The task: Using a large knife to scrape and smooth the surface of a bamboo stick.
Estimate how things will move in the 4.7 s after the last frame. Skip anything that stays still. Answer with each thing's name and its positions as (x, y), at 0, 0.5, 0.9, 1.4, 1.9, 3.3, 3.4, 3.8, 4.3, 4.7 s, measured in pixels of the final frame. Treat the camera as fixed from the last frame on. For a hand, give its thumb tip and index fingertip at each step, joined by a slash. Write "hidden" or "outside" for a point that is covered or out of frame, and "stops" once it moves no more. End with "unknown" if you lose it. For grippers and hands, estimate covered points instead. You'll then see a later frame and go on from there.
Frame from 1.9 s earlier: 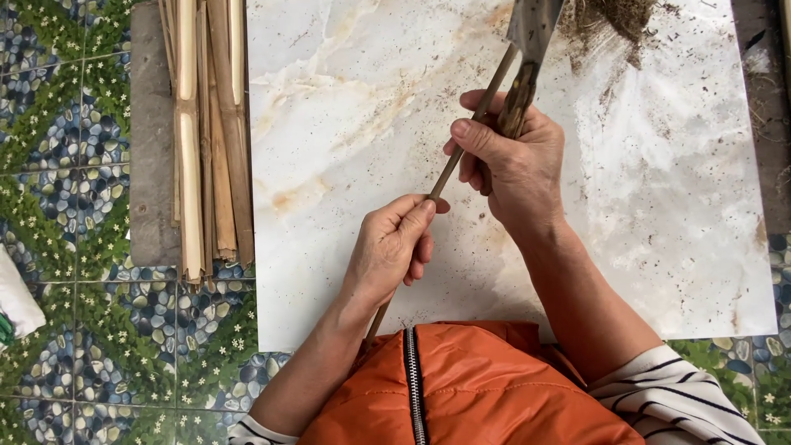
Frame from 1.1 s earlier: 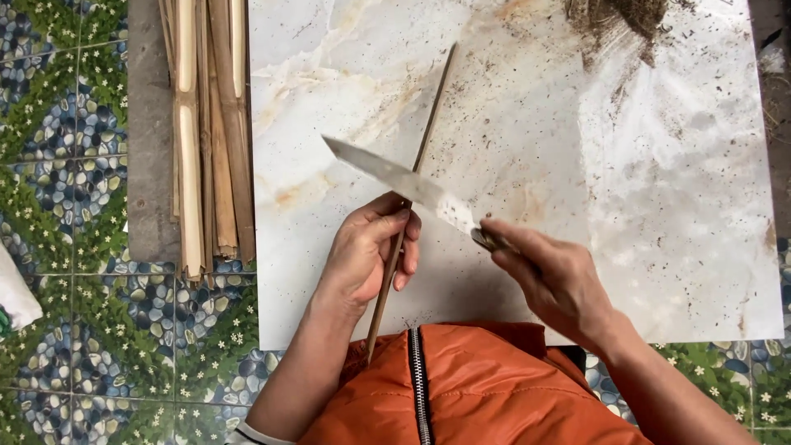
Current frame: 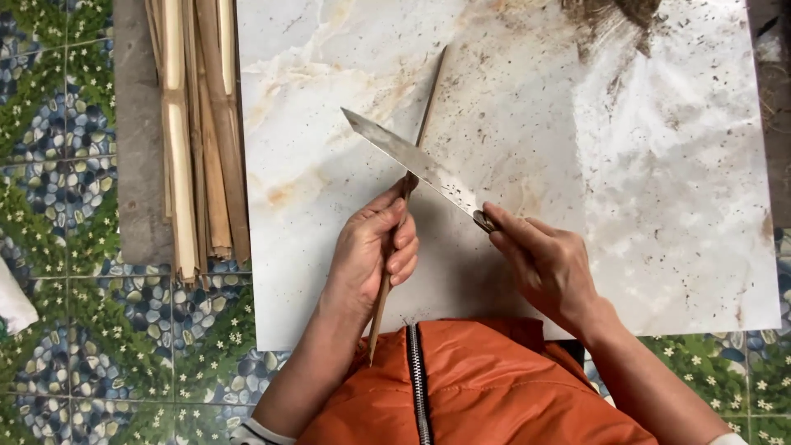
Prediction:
large steel knife: (445, 185) (425, 211) (442, 185) (423, 207) (442, 185) (433, 193) (430, 187) (454, 164) (427, 194) (420, 183)
thin bamboo stick: (404, 205) (406, 206) (412, 204) (410, 204) (408, 207) (409, 203) (405, 204) (405, 205) (407, 204) (404, 187)
left hand: (402, 205)/(415, 195) (403, 209)/(413, 209) (409, 205)/(420, 200) (407, 209)/(411, 213) (406, 208)/(421, 193) (404, 211)/(417, 196) (400, 207)/(414, 199) (400, 209)/(415, 192) (403, 212)/(415, 196) (404, 198)/(409, 197)
right hand: (492, 241)/(481, 211) (486, 255)/(472, 225) (489, 240)/(479, 209) (484, 256)/(470, 226) (486, 240)/(476, 211) (486, 237)/(475, 212) (482, 231)/(471, 206) (493, 220)/(483, 195) (481, 231)/(469, 208) (477, 223)/(466, 199)

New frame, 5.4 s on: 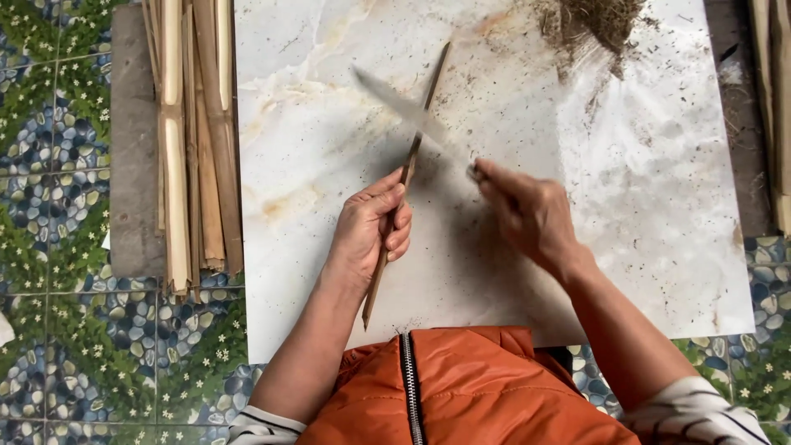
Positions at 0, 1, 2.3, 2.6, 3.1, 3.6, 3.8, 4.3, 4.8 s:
large steel knife: (442, 141) (413, 145) (439, 128) (445, 124) (430, 140) (432, 135) (438, 111) (416, 156) (436, 119)
thin bamboo stick: (403, 184) (390, 157) (395, 166) (399, 167) (397, 164) (391, 163) stops
left hand: (401, 189)/(410, 173) (395, 156)/(402, 149) (394, 161)/(408, 153) (396, 162)/(411, 154) (397, 160)/(410, 150) (388, 157)/(400, 160) (388, 154)/(398, 152) (392, 159)/(404, 148) (393, 157)/(404, 145)
right hand: (481, 192)/(474, 167) (460, 185)/(448, 163) (484, 178)/(474, 155) (484, 175)/(475, 151) (474, 178)/(465, 156) (472, 180)/(462, 157) (482, 169)/(473, 145) (470, 192)/(459, 169) (480, 174)/(472, 149)

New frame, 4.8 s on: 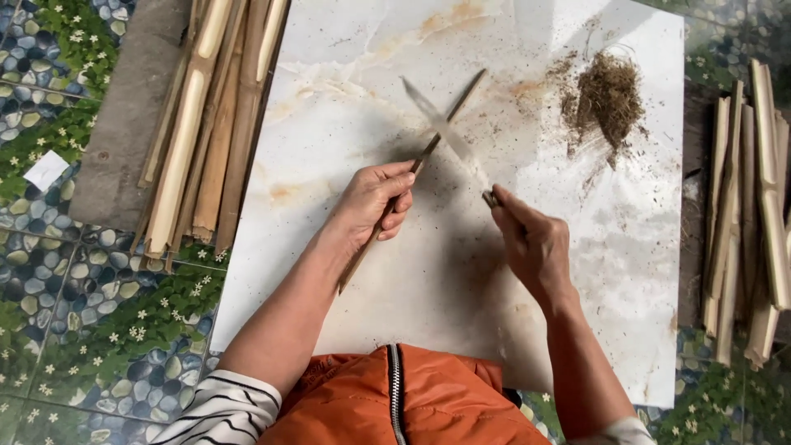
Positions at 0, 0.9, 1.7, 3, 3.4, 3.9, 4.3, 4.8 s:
large steel knife: (466, 157) (465, 148) (494, 126) (461, 67) (443, 121) (463, 168) (469, 154) (444, 182)
thin bamboo stick: (408, 179) (411, 180) (411, 171) (413, 167) (426, 156) (437, 162) stops
left hand: (415, 178)/(424, 170) (414, 180)/(423, 168) (413, 172)/(421, 165) (384, 170)/(420, 153) (417, 174)/(434, 166) (423, 184)/(434, 190) (423, 185)/(437, 175) (420, 187)/(425, 187)
right hand: (491, 217)/(490, 193) (494, 203)/(491, 181) (502, 187)/(499, 172) (454, 137)/(456, 130) (473, 182)/(472, 150) (493, 223)/(491, 198) (500, 209)/(496, 184) (486, 225)/(479, 199)

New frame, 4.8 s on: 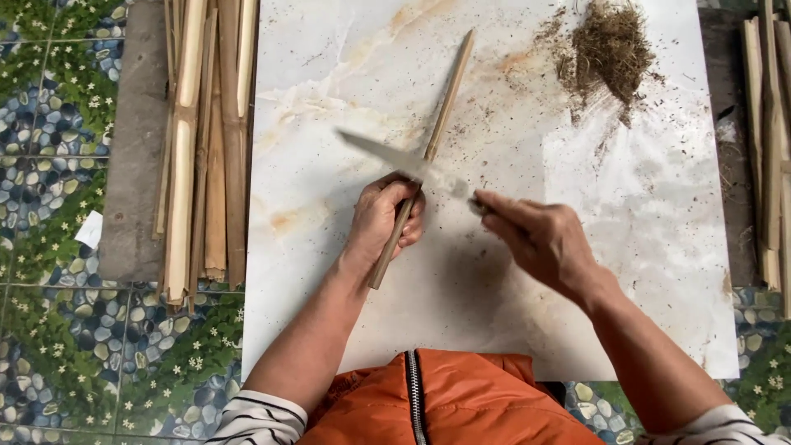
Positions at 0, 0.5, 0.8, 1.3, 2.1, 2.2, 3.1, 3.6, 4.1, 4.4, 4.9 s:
large steel knife: (438, 179) (441, 174) (428, 186) (444, 161) (458, 142) (454, 146) (454, 143) (459, 149) (465, 140) (458, 152) (456, 152)
thin bamboo stick: (428, 161) (431, 159) (428, 161) (430, 158) (429, 156) (428, 158) (437, 137) stops
left hand: (416, 188)/(422, 187) (418, 188)/(424, 188) (419, 188)/(427, 179) (422, 186)/(430, 183) (420, 184)/(427, 176) (419, 182)/(429, 174) (423, 163)/(433, 169) (423, 168)/(433, 175) (422, 169)/(431, 169) (419, 171)/(430, 176) (415, 169)/(429, 169)
right hand: (490, 216)/(478, 190) (492, 209)/(482, 188) (489, 216)/(477, 196) (492, 203)/(482, 181) (501, 189)/(495, 169) (497, 189)/(489, 168) (504, 178)/(497, 157) (509, 184)/(499, 162) (511, 179)/(503, 159) (510, 182)/(501, 161) (509, 192)/(499, 169)

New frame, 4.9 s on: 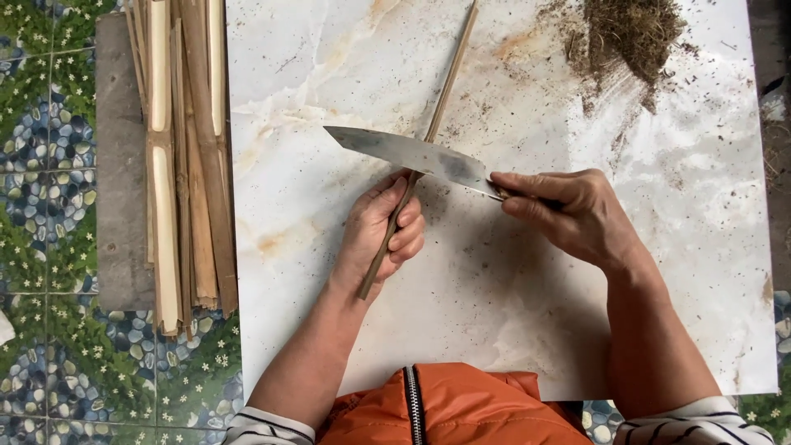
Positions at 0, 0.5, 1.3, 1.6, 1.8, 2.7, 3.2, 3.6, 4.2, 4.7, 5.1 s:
large steel knife: (445, 164) (434, 191) (464, 146) (445, 184) (458, 170) (441, 193) (459, 152) (452, 176) (468, 132) (438, 176) (461, 150)
thin bamboo stick: (425, 150) (421, 152) (422, 151) (422, 149) (421, 152) (422, 150) (424, 151) (422, 150) (434, 152) (429, 151) (441, 156)
left hand: (403, 183)/(418, 183) (402, 189)/(413, 197) (400, 184)/(422, 168) (396, 182)/(417, 164) (402, 203)/(407, 204) (402, 186)/(421, 182) (405, 184)/(429, 175) (405, 187)/(402, 207) (414, 186)/(439, 183) (411, 183)/(416, 205) (422, 187)/(437, 201)
right hand: (506, 207)/(495, 181) (501, 214)/(486, 188) (518, 193)/(508, 170) (514, 213)/(498, 184) (524, 212)/(507, 183) (506, 217)/(490, 192) (516, 207)/(505, 178) (517, 211)/(499, 187) (518, 187)/(512, 161) (499, 208)/(488, 182) (512, 197)/(505, 170)

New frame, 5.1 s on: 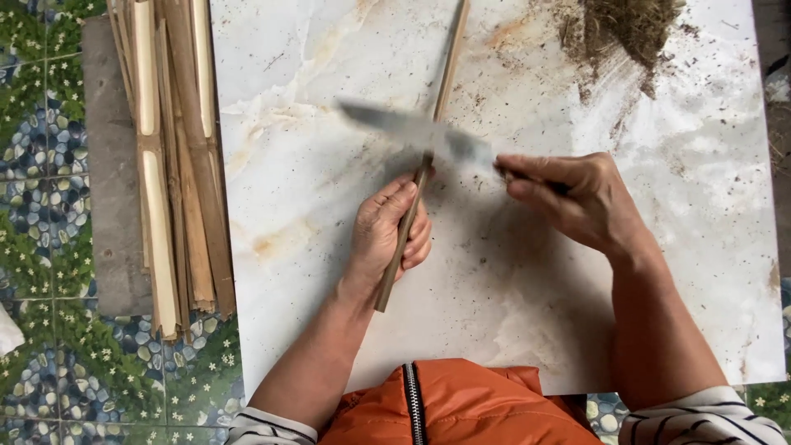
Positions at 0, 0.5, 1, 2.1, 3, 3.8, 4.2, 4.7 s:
large steel knife: (451, 143) (460, 119) (442, 149) (430, 181) (428, 133) (423, 197) (447, 154) (439, 167)
thin bamboo stick: (430, 151) (429, 150) (426, 149) (418, 146) (400, 168) (390, 182) (407, 201) (400, 196)
left hand: (412, 183)/(428, 197) (413, 188)/(431, 173) (411, 189)/(426, 188) (405, 192)/(418, 214) (389, 212)/(404, 207) (382, 223)/(399, 226) (394, 227)/(412, 200) (391, 226)/(406, 205)
right hand: (504, 190)/(496, 163) (507, 171)/(502, 145) (496, 193)/(489, 165) (498, 217)/(485, 186) (484, 203)/(479, 194) (473, 273)/(495, 250) (482, 210)/(518, 224) (490, 217)/(514, 230)

